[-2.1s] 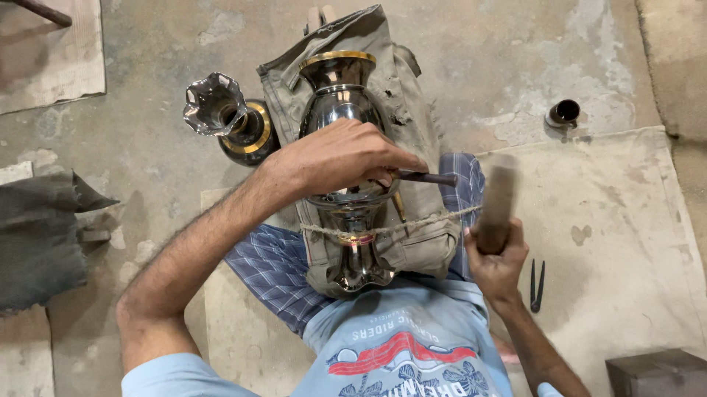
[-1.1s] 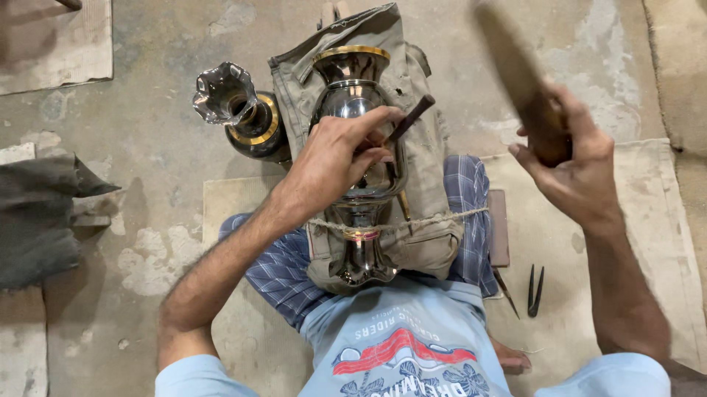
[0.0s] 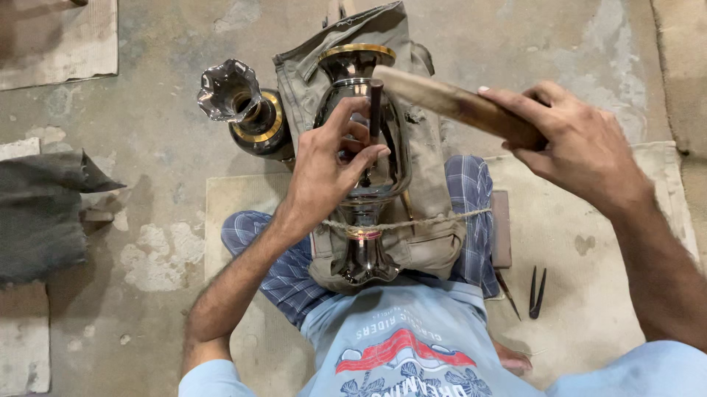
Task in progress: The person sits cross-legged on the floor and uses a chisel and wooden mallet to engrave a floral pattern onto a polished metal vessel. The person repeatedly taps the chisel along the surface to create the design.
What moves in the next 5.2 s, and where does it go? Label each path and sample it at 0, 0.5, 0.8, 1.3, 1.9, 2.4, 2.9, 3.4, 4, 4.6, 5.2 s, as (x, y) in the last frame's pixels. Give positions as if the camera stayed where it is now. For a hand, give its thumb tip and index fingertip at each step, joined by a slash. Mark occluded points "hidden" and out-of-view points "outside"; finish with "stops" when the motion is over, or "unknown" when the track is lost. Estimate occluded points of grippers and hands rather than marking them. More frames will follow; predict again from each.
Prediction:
dark metal chisel: (376, 114) (377, 114) (381, 115) (400, 120) (427, 142) (431, 176) (434, 171) (431, 195) (424, 177) (421, 155) (417, 181)
wooden mallet stick: (475, 110) (496, 62) (503, 33) (522, 73) (498, 136) (504, 194) (532, 199) (532, 226) (488, 210) (513, 161) (492, 196)
left hand: (384, 148)/(371, 105) (386, 150)/(370, 109) (388, 152)/(375, 108) (389, 158)/(395, 114) (401, 167)/(426, 127) (401, 181)/(438, 160) (407, 176)/(450, 155) (399, 194)/(438, 181) (391, 182)/(427, 165) (395, 174)/(423, 142) (386, 184)/(420, 167)
right hand: (514, 144)/(487, 90) (536, 87)/(491, 21) (512, 89)/(491, 14) (506, 126)/(505, 76) (510, 172)/(520, 141) (483, 198)/(502, 184) (489, 201)/(506, 194) (495, 211)/(517, 204) (485, 213)/(501, 202) (472, 213)/(488, 199) (485, 216)/(509, 198)

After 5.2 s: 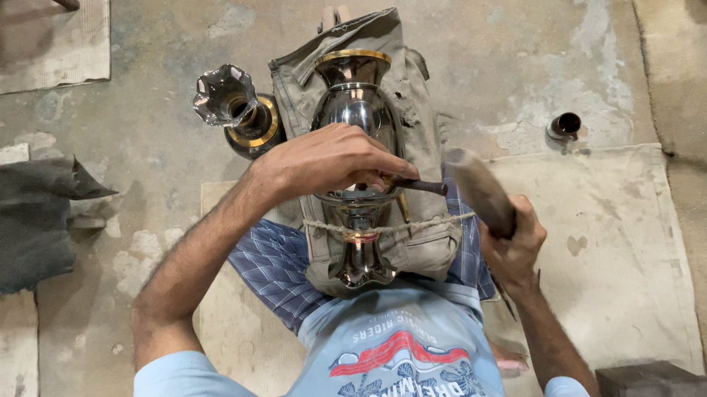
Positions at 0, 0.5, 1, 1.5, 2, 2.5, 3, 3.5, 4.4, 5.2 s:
dark metal chisel: (413, 184) (415, 170) (415, 176) (401, 139) (371, 132) (346, 139) (342, 146) (376, 132) (390, 134) (417, 164)
wooden mallet stick: (486, 198) (567, 174) (520, 192) (517, 99) (464, 61) (443, 61) (412, 50) (473, 106) (474, 92) (584, 149)
left hand: (382, 187)/(415, 170) (386, 183)/(417, 155) (386, 187)/(418, 160) (377, 170)/(392, 128) (371, 163)/(365, 122) (366, 163)/(340, 132) (363, 167)/(338, 134) (377, 165)/(369, 120) (378, 165)/(385, 125) (393, 186)/(415, 148)
right hand: (480, 218)/(502, 200) (490, 207)/(515, 187) (491, 203)/(509, 194) (507, 161)/(540, 111) (512, 90)/(486, 30) (480, 74)/(418, 17) (479, 76)/(425, 10) (495, 127)/(453, 78) (506, 126)/(495, 56) (504, 177)/(518, 159)

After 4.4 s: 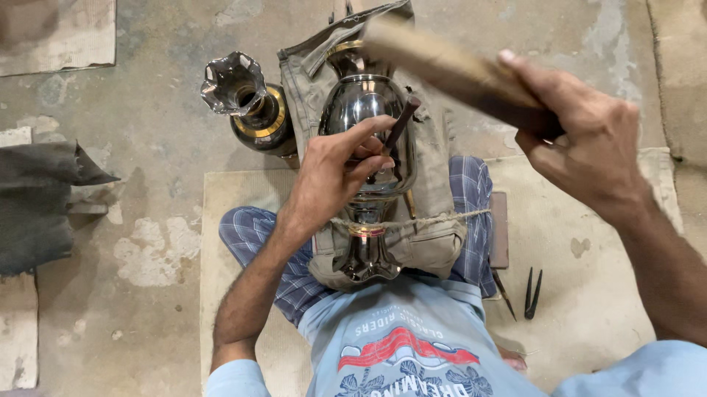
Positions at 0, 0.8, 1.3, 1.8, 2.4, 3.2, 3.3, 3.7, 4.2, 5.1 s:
dark metal chisel: (398, 129) (424, 160) (426, 197) (401, 113) (426, 140) (412, 123) (399, 115) (387, 106) (356, 119) (338, 132)
wooden mallet stick: (486, 88) (594, 150) (543, 239) (519, 138) (563, 119) (564, 76) (508, 82) (539, 28) (490, 0) (461, 3)
left hand: (385, 160)/(393, 120) (399, 181)/(423, 144) (385, 186)/(429, 178) (384, 147)/(399, 107) (395, 158)/(428, 124) (390, 154)/(406, 111) (384, 147)/(397, 106) (382, 144)/(383, 101) (374, 145)/(350, 108) (367, 151)/(336, 125)
right hand: (516, 124)/(510, 52) (510, 176)/(526, 158) (499, 193)/(520, 188) (499, 180)/(527, 153) (512, 168)/(542, 135) (525, 138)/(538, 100) (530, 116)/(540, 70) (529, 68)/(528, 10) (491, 38)/outside (478, 33)/(480, 9)

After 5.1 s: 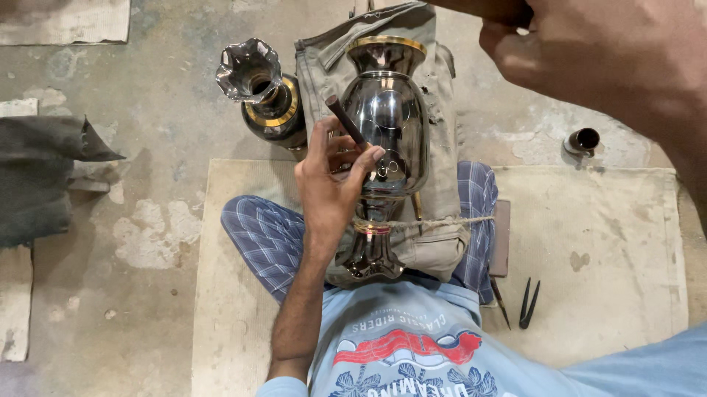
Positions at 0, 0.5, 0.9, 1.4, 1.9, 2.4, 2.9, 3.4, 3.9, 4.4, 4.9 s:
dark metal chisel: (350, 128) (357, 129) (349, 128) (353, 125) (365, 115) (394, 113) (401, 113) (430, 133) (418, 116) (383, 125) (383, 126)
wooden mallet stick: (486, 8) (466, 16) (489, 58) (456, 17) (497, 30) (539, 43) (571, 71) (504, 124) (518, 155) (494, 158) (533, 96)
left hand: (378, 149)/(349, 121) (382, 153)/(356, 121) (377, 143)/(347, 118) (380, 146)/(351, 119) (386, 144)/(362, 107) (395, 149)/(389, 105) (398, 153)/(393, 105) (399, 159)/(432, 119) (399, 151)/(416, 104) (390, 156)/(378, 112) (390, 154)/(377, 112)
right hand: (500, 39)/(504, 15) (515, 50)/(492, 15) (519, 51)/(467, 19) (495, 48)/(477, 10) unknown

